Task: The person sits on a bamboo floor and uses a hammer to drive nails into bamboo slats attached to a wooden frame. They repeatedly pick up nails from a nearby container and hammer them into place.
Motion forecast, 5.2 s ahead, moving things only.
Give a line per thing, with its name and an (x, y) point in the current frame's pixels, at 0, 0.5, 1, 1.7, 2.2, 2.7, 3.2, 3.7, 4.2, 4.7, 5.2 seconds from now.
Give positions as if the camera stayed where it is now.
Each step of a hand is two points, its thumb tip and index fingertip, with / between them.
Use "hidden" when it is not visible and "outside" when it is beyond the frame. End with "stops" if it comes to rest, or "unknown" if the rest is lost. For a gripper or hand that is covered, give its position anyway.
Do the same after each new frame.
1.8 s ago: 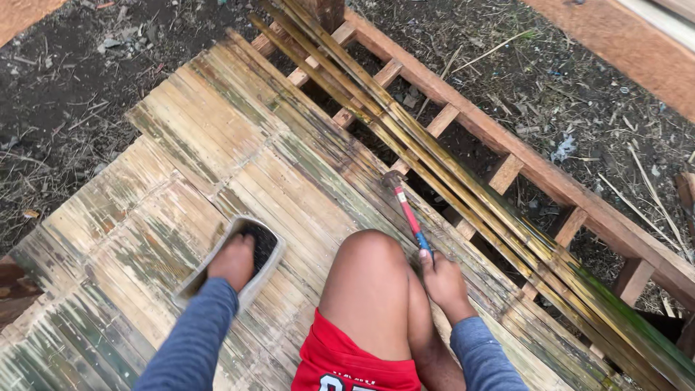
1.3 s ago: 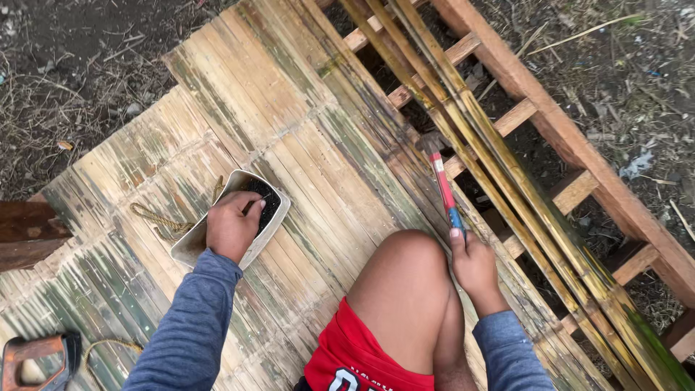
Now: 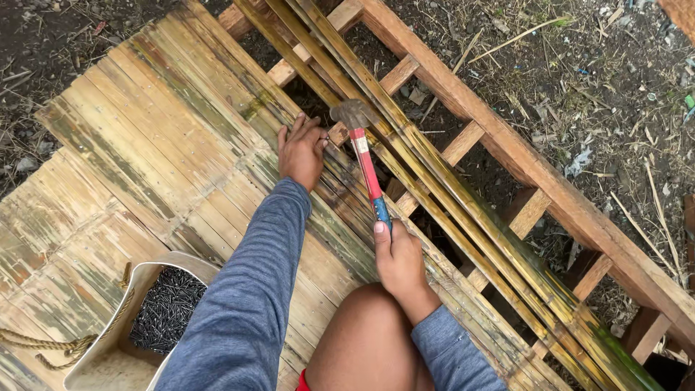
claw hammer with red and blue handle: (368, 172) (385, 170) (449, 201) (365, 173) (393, 197) (464, 299) (490, 302) (401, 153) (234, 27) (258, 36) (259, 27)
white plastic nail container with rope handle: (147, 326) (147, 326) (147, 326) (147, 326) (147, 326) (107, 371) (150, 287) (151, 294) (114, 295) stops
small metal nail: hidden hidden hidden hidden hidden hidden hidden hidden (155, 235) (216, 30) (231, 26)
left hand: (324, 137)/(325, 133) (326, 141)/(322, 129) (303, 157)/(313, 121) (303, 152)/(307, 121) (307, 167)/(304, 133) (187, 337)/(190, 316) (180, 253)/(181, 246) (165, 279)/(172, 268) (172, 211)/(164, 195) (214, 34)/(213, 28) (232, 24)/(232, 20)
right hand: (379, 223)/(384, 233) (387, 234)/(386, 245) (409, 257)/(398, 247) (379, 222)/(383, 233) (404, 250)/(408, 261) (472, 383)/(470, 373) (515, 388)/(519, 384) (424, 222)/(415, 242) (273, 64)/(296, 74) (288, 78)/(309, 98) (284, 94)/(298, 109)

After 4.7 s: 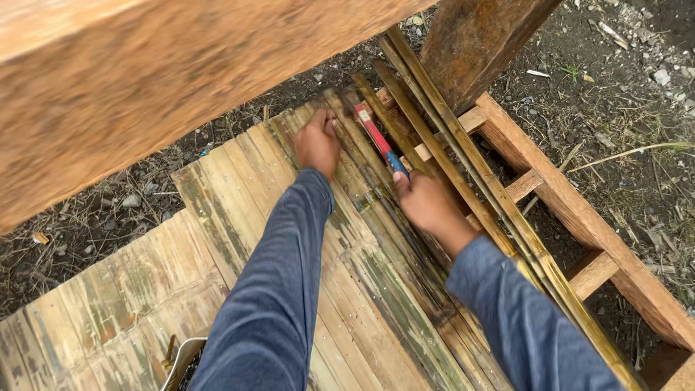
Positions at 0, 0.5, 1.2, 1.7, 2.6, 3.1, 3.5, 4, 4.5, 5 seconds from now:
claw hammer with red and blue handle: (374, 133) (383, 128) (380, 127) (422, 142) (385, 148) (379, 149) (394, 135) (414, 230) (435, 222) (463, 217)
small metal nail: hidden hidden hidden hidden hidden hidden hidden (348, 251) (385, 174) (385, 173)
left hand: (330, 122)/(330, 117) (342, 113)/(343, 110) (341, 115)/(343, 113) (361, 143)/(324, 90) (281, 258)/(270, 240) outside/(228, 383) outside/(214, 386) (342, 251)/(345, 241) (387, 174)/(388, 166) (385, 175)/(387, 170)
right hand: (395, 173)/(407, 192) (394, 190)/(400, 204) (390, 184)/(396, 202) (399, 206)/(397, 216) (388, 189)/(392, 204) (369, 200)/(375, 204) (385, 208)/(387, 218) (420, 285)/(426, 300) (441, 287)/(441, 305) (441, 278)/(434, 287)

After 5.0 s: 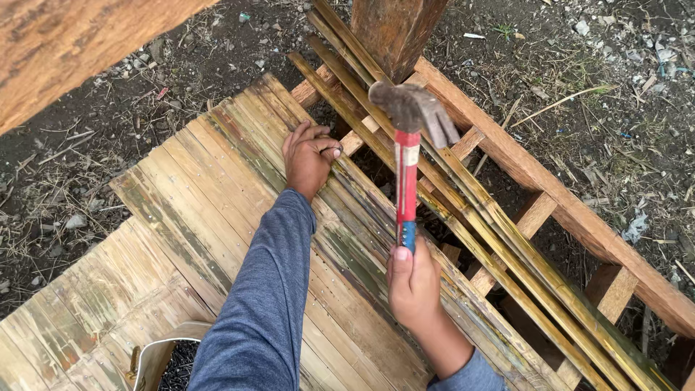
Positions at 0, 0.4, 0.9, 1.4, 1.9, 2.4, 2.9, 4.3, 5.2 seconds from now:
claw hammer with red and blue handle: (407, 179) (421, 162) (414, 207) (425, 256) (414, 283) (393, 280) (392, 167) (423, 155) (412, 226)
small metal nail: hidden hidden hidden hidden hidden (206, 368) (277, 199) hidden hidden
left hand: (337, 153)/(338, 148) (334, 151)/(335, 147) (313, 151)/(300, 112) (203, 346)/(214, 328) (202, 369)/(209, 349) (206, 371)/(201, 365) (274, 202)/(271, 185) (281, 170)/(276, 143) (312, 277)/(310, 249)
right hand: (394, 239)/(391, 249) (420, 249)/(418, 269) (420, 278)/(413, 296) (434, 332)/(427, 350) (431, 353)/(423, 369) (414, 349)/(409, 365) (396, 244)/(399, 253) (408, 231)/(400, 239) (421, 292)/(419, 299)

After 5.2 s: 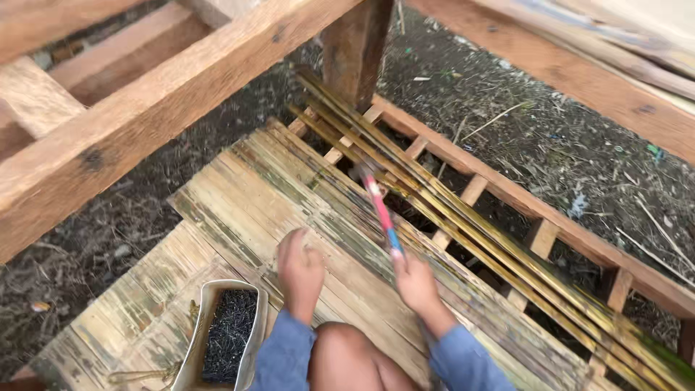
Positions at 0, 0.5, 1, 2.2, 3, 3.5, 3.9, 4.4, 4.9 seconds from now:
claw hammer with red and blue handle: (380, 209) (547, 290) outside outside outside outside outside outside outside
white plastic nail container with rope handle: (223, 339) (250, 333) (386, 326) hidden hidden hidden hidden hidden hidden
long yellow bamboo slat: (505, 277) (505, 277) (505, 277) (505, 277) (505, 277) (510, 276) (478, 270) (471, 273) (463, 270)
left hand: (307, 249)/(302, 229) (308, 302)/(300, 299) (414, 345)/(405, 337) outside outside outside/(660, 382) (625, 378)/(632, 373) (620, 377)/(621, 377) (620, 385)/(624, 376)
right hand: (396, 256)/(400, 265) (566, 368)/(562, 388) outside outside outside outside outside outside outside

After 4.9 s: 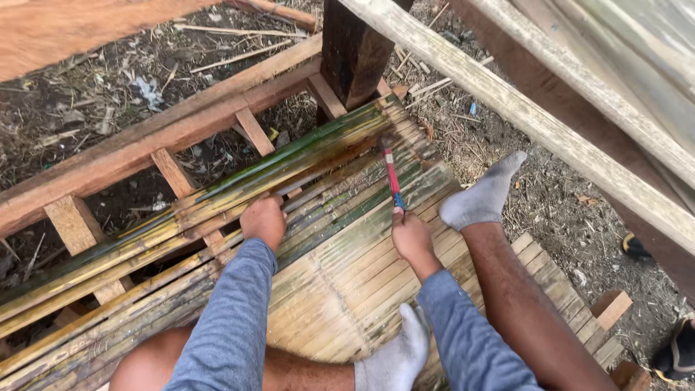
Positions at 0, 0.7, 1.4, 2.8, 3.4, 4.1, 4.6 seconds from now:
claw hammer with red and blue handle: (392, 176) (384, 181) (275, 314) (368, 256) (360, 234) (335, 226) (364, 246)
long yellow bamboo slat: (117, 304) (115, 306) (115, 306) (115, 306) (115, 306) (122, 310) (133, 310)
left hand: (285, 215)/(281, 206) (176, 300)/(165, 277) outside (212, 253)/(208, 241) (306, 200)/(304, 192) (304, 201)/(302, 197) (286, 225)/(275, 219)
right hand: (397, 209)/(401, 224) (389, 217)/(389, 226) (305, 362)/(305, 374) (376, 301)/(375, 315) (371, 278)/(378, 291) (350, 268)/(359, 281) (376, 291)/(377, 305)

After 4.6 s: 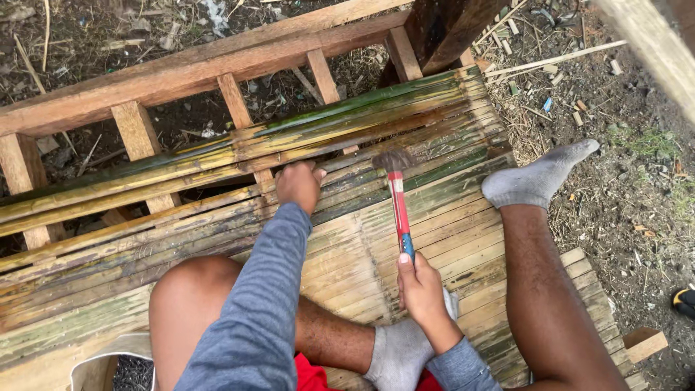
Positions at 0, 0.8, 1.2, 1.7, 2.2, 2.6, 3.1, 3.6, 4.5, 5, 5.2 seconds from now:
claw hammer with red and blue handle: (400, 206) (377, 191) (370, 193) (369, 194) (330, 266) (318, 263) (212, 233) (203, 238) (181, 235) (184, 247) (284, 312)
white plastic nail container with rope handle: (115, 367) (115, 367) (115, 367) (115, 367) (128, 370) outside outside stops
long yellow bamboo slat: (165, 215) (161, 217) (162, 216) (148, 227) (148, 227) (148, 227) (148, 227) (148, 220) (158, 214) (168, 219) (170, 210)
left hand: (323, 171)/(312, 164) (320, 173)/(313, 170) (317, 173)/(309, 169) (235, 202)/(228, 185) (154, 365)/(138, 353) outside outside (155, 210)/(150, 209) (142, 219)/(140, 209) (144, 219)/(145, 214) (149, 219)/(149, 212)
right hand: (402, 251)/(398, 266) (386, 232)/(394, 237) (380, 235)/(388, 239) (374, 231)/(382, 240) (349, 307)/(355, 319) (339, 305)/(348, 317) (242, 286)/(258, 285) (228, 287)/(247, 291) (205, 290)/(222, 294) (206, 290)/(222, 290) (237, 335)/(239, 308)

